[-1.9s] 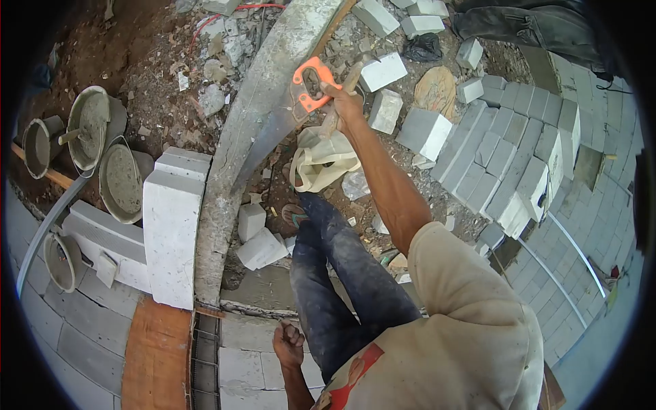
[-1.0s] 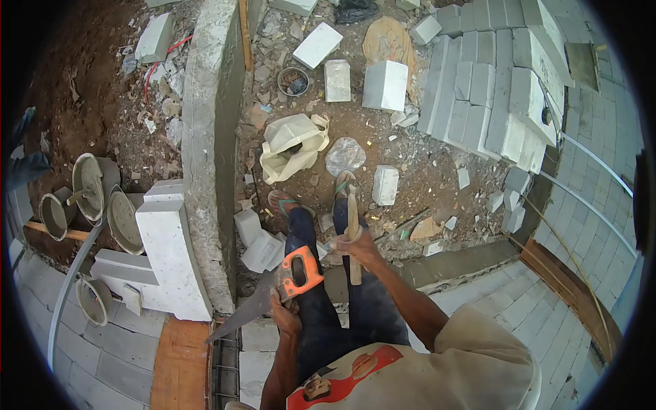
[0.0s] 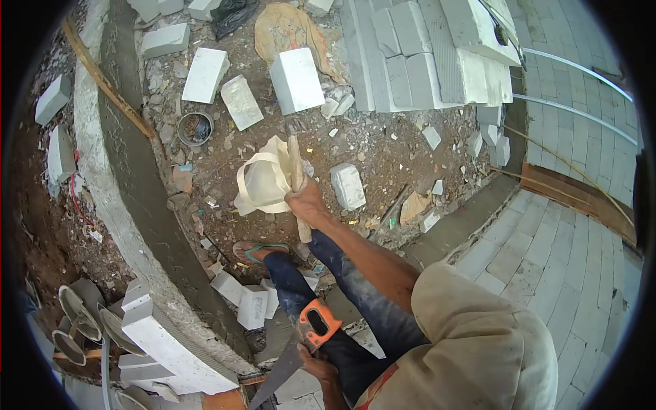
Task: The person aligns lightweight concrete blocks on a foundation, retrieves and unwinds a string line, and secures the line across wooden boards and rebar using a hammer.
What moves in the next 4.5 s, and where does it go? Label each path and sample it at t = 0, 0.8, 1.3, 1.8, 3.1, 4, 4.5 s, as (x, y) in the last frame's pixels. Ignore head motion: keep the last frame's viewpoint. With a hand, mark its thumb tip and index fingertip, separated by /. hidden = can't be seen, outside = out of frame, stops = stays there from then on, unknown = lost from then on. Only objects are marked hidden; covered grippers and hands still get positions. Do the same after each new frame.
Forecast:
hand saw with orange handle: (298, 348) (310, 295) (383, 233) (409, 185) hidden hidden hidden
claw hammer with wooden handle: (298, 184) (396, 166) (436, 260) (407, 241) hidden hidden hidden
cream tote bag: (266, 179) (377, 159) (371, 157) stops
left hand: (298, 345)/(310, 344) (327, 302)/(313, 292) (384, 257)/(378, 270) (336, 326)/(342, 323) outside (108, 377)/(104, 359) unknown
right hand: (290, 193)/(291, 176) (392, 193)/(395, 180) (431, 279)/(419, 269) (412, 225)/(405, 222) (271, 284)/(272, 255) (87, 251)/(96, 240) unknown

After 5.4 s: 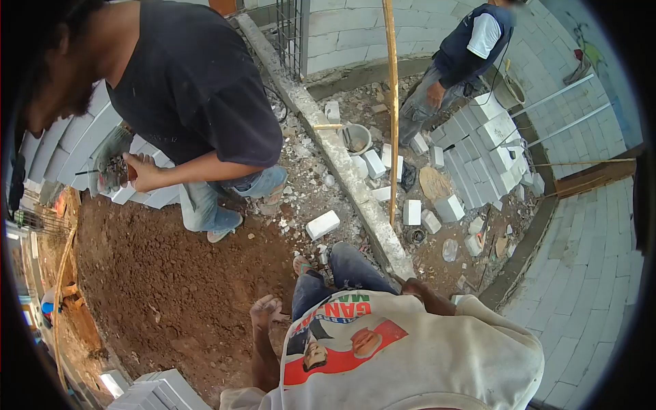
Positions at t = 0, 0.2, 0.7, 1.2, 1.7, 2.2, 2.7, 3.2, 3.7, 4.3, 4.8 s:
claw hammer with wooden handle: hidden hidden hidden (320, 103) (287, 77) (270, 41) (260, 20) (251, 9) (246, 10) (256, 29) (247, 15)
left hand: (272, 301)/(269, 295) (279, 271)/(279, 263) (267, 210)/(272, 201) (212, 146)/(220, 149) (206, 90)/(210, 92) (203, 54)/(207, 59) (208, 19)/(201, 28) (201, 7)/(199, 10) (205, 3)/(202, 5) (233, 18)/(232, 21) (239, 13)/(241, 15)
right hand: (403, 293)/(402, 294) (394, 287)/(393, 287) (356, 227)/(356, 228) (320, 119)/(323, 121) (290, 87)/(294, 88) (264, 63)/(266, 66) (257, 24)/(261, 26) (249, 11)/(251, 12) (246, 11)/(250, 12) (256, 28)/(260, 27) (246, 7)/(248, 8)

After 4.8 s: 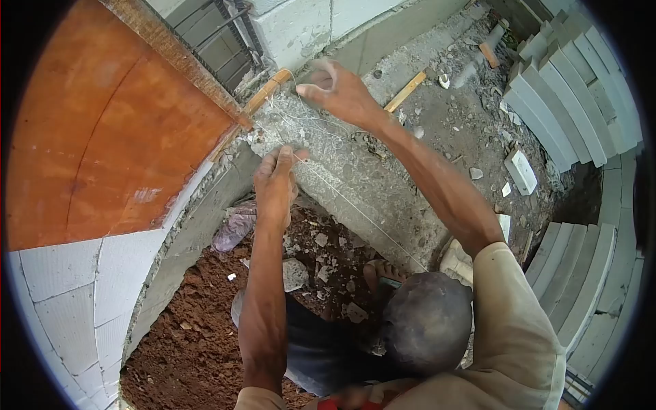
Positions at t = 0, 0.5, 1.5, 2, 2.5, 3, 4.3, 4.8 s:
white string line: (343, 197) (320, 182) (315, 199) (330, 215) (316, 173) (365, 194) (300, 263) (319, 267)
left hand: (288, 147)/(293, 147) (281, 147)/(291, 144) (274, 156)/(285, 154) (306, 170)/(315, 170) (317, 190)/(326, 191) (385, 253)/(393, 251) (161, 409)/outside unknown
right hand: (307, 84)/(312, 78) (346, 67)/(330, 69) (367, 119)/(345, 121) (365, 118)/(357, 94) (278, 89)/(268, 100) (274, 110)/(264, 122) (289, 128)/(276, 105) unknown

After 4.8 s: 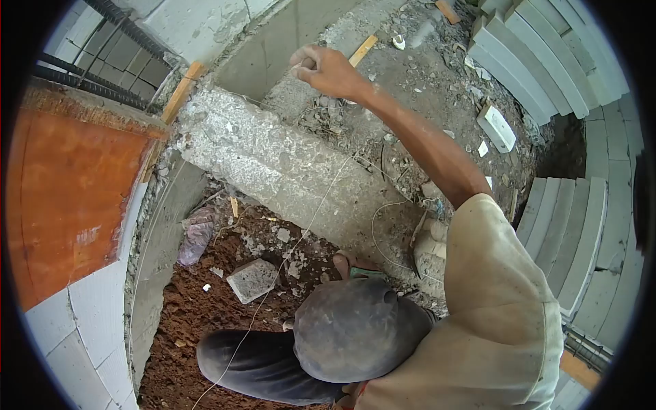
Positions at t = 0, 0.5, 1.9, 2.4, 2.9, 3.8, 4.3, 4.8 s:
black round string spool: (345, 92) (345, 92) (154, 183) (208, 172) (187, 180) (144, 190) (153, 178) (192, 194)
white string line: (279, 271) (297, 264) (124, 279) (116, 250) (91, 283) (171, 374) (176, 346) (187, 331)

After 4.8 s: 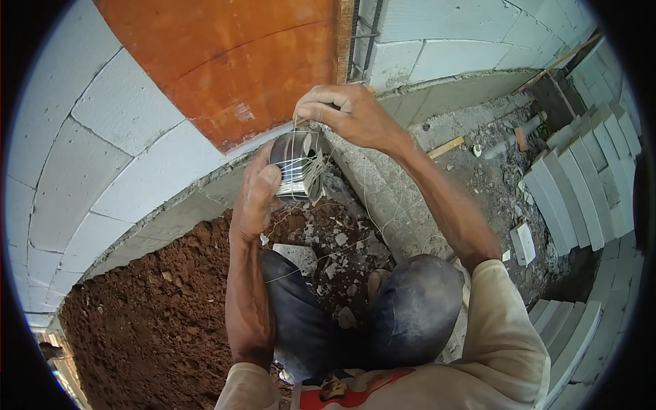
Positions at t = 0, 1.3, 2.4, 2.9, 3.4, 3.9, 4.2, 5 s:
black round string spool: (297, 166) (246, 163) (233, 170) hidden hidden hidden hidden outside
white string line: (343, 190) (314, 254) (239, 233) (197, 34) (226, 72) (208, 59) (210, 58) (306, 170)
left hand: (276, 165)/(293, 142) (241, 154)/(239, 153) (204, 158)/(241, 135) unknown
right hand: (305, 120)/(304, 122) (284, 204)/(288, 202) (269, 142)/(265, 143) (266, 144)/(258, 148) (294, 192)/(289, 190) (295, 206)/(290, 199) (295, 209)/(291, 204) (323, 179)/(319, 179)

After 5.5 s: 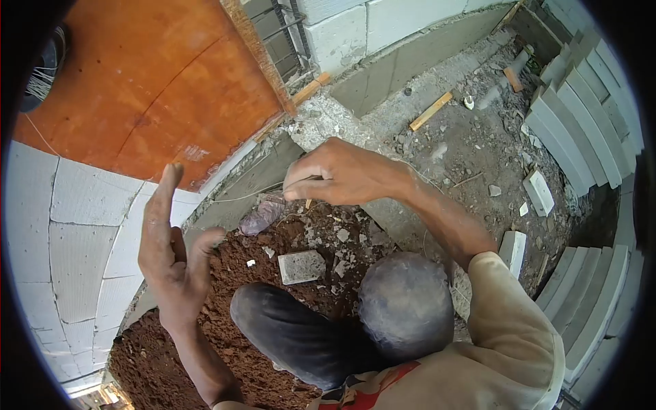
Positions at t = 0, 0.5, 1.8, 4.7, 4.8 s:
claw hammer with wooden handle: hidden (479, 265) (471, 265) (534, 284) (534, 284)
white string line: (251, 195) (301, 159) (391, 219) hidden (372, 189)
left hand: (218, 224)/(169, 168) (159, 210)/(165, 218) (331, 177)/(327, 178) unknown
right hand: (290, 200)/(293, 195) (389, 144)/(388, 147) (474, 282)/(486, 262) unknown

